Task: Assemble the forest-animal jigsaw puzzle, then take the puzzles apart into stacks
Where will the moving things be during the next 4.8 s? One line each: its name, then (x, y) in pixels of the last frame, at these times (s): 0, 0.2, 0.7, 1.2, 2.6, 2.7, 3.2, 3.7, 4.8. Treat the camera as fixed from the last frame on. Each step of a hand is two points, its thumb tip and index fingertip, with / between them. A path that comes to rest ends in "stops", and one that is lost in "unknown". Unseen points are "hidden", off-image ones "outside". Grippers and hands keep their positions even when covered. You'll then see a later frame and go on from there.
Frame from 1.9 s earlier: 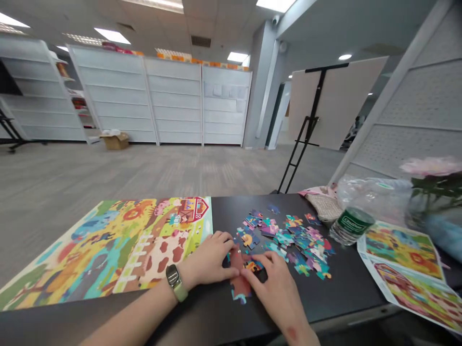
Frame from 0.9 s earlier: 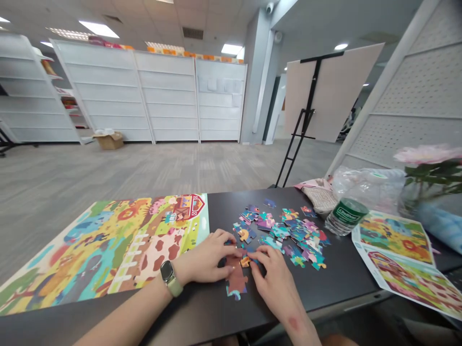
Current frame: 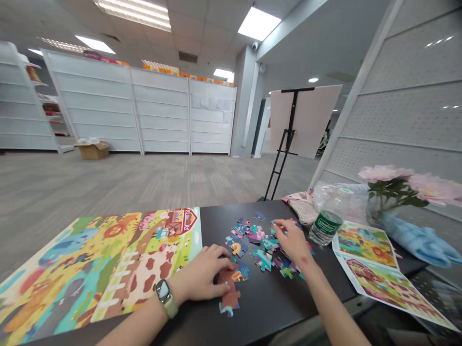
orange and maroon puzzle piece: (276, 228) (277, 227) (276, 223) (249, 273) (244, 289) (245, 289) (258, 291) stops
dark blue patterned puzzle piece: hidden hidden hidden hidden hidden hidden (283, 266) (268, 284) (270, 282)
left hand: (229, 293)/(237, 273) (230, 295)/(237, 273) (229, 294)/(237, 272) (230, 293)/(237, 271) (225, 290)/(243, 290) (227, 294)/(242, 290) (233, 317)/(245, 299) (223, 263)/(228, 264) (226, 266)/(227, 258)
right hand: (276, 229)/(272, 226) (276, 229)/(277, 229) (281, 221)/(277, 213) (262, 269)/(259, 257) (244, 285)/(250, 297) (251, 280)/(252, 285) (290, 263)/(286, 256) (271, 271)/(268, 269) (273, 281)/(266, 269)

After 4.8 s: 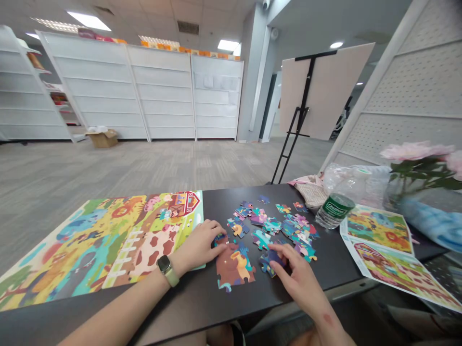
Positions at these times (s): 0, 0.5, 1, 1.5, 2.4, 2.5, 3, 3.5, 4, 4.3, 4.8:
dark blue patterned puzzle piece: (270, 261) (266, 262) (247, 248) (218, 241) (216, 241) (216, 241) (217, 243) (225, 236) (223, 227) (223, 229) (218, 238)
left hand: (226, 245)/(228, 238) (223, 262)/(228, 231) (242, 259)/(247, 240) (218, 232)/(219, 233) (219, 246)/(221, 239) (219, 246)/(221, 239) (221, 258)/(223, 239) (225, 230)/(226, 225) (228, 227)/(230, 224) (228, 228)/(230, 225) (231, 253)/(228, 236)
right hand: (273, 260)/(266, 249) (272, 257)/(269, 249) (255, 241)/(254, 245) (241, 272)/(234, 253) (243, 269)/(236, 253) (242, 269)/(235, 253) (243, 271)/(235, 254) (242, 275)/(231, 256) (242, 275)/(231, 256) (241, 274)/(232, 256) (250, 246)/(237, 232)

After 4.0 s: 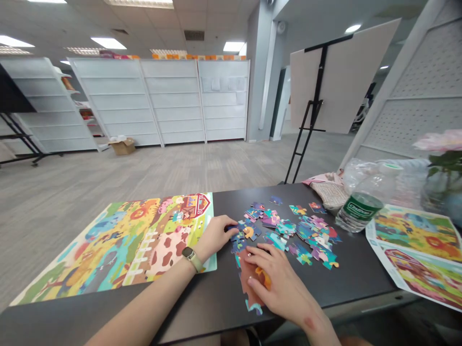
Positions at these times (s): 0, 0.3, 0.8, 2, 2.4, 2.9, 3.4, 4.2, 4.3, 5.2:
dark blue patterned puzzle piece: (232, 230) (232, 231) (227, 242) (238, 240) (232, 238) (233, 235) (233, 230) stops
blue and purple puzzle piece: hidden hidden hidden (262, 229) (262, 231) (261, 227) (254, 239) (285, 249) (284, 255) (275, 262)
navy puzzle piece with yellow patch: (249, 233) (249, 233) (249, 233) hidden hidden hidden hidden (272, 225) stops
left hand: (238, 229)/(240, 226) (239, 230)/(241, 227) (242, 257)/(238, 239) (245, 251)/(248, 240) (240, 252)/(240, 239) (241, 249)/(242, 237) (252, 246)/(251, 235) (255, 292)/(259, 261) (250, 295)/(254, 267) (247, 290)/(251, 253)
right hand: (254, 280)/(242, 259) (254, 279)/(244, 260) (262, 249)/(247, 235) (272, 233)/(259, 221) (264, 235)/(260, 226) (264, 232)/(262, 220) (256, 249)/(260, 236) (294, 247)/(293, 238) (292, 252)/(290, 245) (281, 257)/(280, 254)

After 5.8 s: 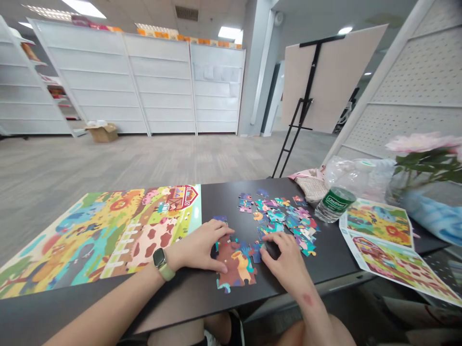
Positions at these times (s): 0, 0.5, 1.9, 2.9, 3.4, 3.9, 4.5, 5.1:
dark blue patterned puzzle piece: (220, 219) (220, 219) (220, 219) (203, 245) (200, 241) (203, 234) (210, 232) (210, 231)
navy puzzle piece with yellow patch: (258, 216) (258, 216) (258, 216) (257, 215) (250, 219) (234, 227) (234, 228) (232, 224)
left hand: (230, 276)/(236, 236) (230, 275)/(238, 235) (226, 259)/(232, 226) (223, 279)/(226, 245) (222, 262)/(221, 236) (221, 255)/(221, 227) (221, 256)/(224, 229) (222, 256)/(226, 225)
right hand: (265, 247)/(263, 243) (262, 262)/(254, 252) (263, 260)/(257, 256) (265, 218)/(256, 214) (255, 226)/(245, 211) (235, 228)/(238, 225) (240, 223)/(232, 217) (238, 230)/(229, 222)

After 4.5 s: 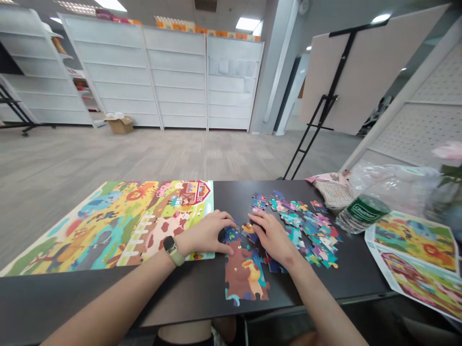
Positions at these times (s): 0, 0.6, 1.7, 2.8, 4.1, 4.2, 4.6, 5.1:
left hand: (235, 257)/(238, 229) (236, 258)/(240, 225) (236, 257)/(240, 225) (236, 257)/(239, 229) (233, 239)/(243, 223) stops
right hand: (255, 225)/(246, 217) (252, 232)/(243, 222) (256, 240)/(241, 228) (255, 231)/(248, 223) (253, 223)/(249, 219) (252, 223)/(248, 219) (249, 223)/(245, 219) (244, 230)/(240, 220)

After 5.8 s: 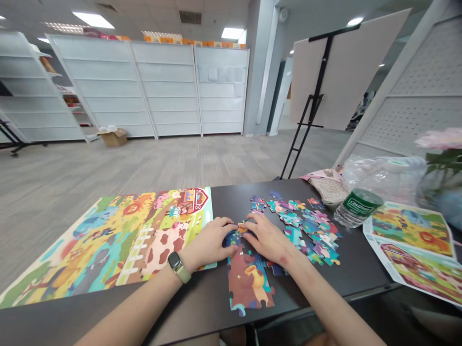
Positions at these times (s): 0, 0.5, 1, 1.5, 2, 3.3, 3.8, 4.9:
left hand: (235, 248)/(241, 230) (236, 248)/(241, 232) (237, 249)/(240, 222) (236, 249)/(244, 231) (237, 248)/(240, 227) (237, 266)/(242, 229) stops
right hand: (245, 233)/(238, 226) (251, 234)/(241, 222) (253, 222)/(244, 216) (243, 223)/(240, 224) (245, 233)/(239, 229) (317, 208)/(307, 198) (295, 203)/(293, 198) (335, 238)/(328, 219)

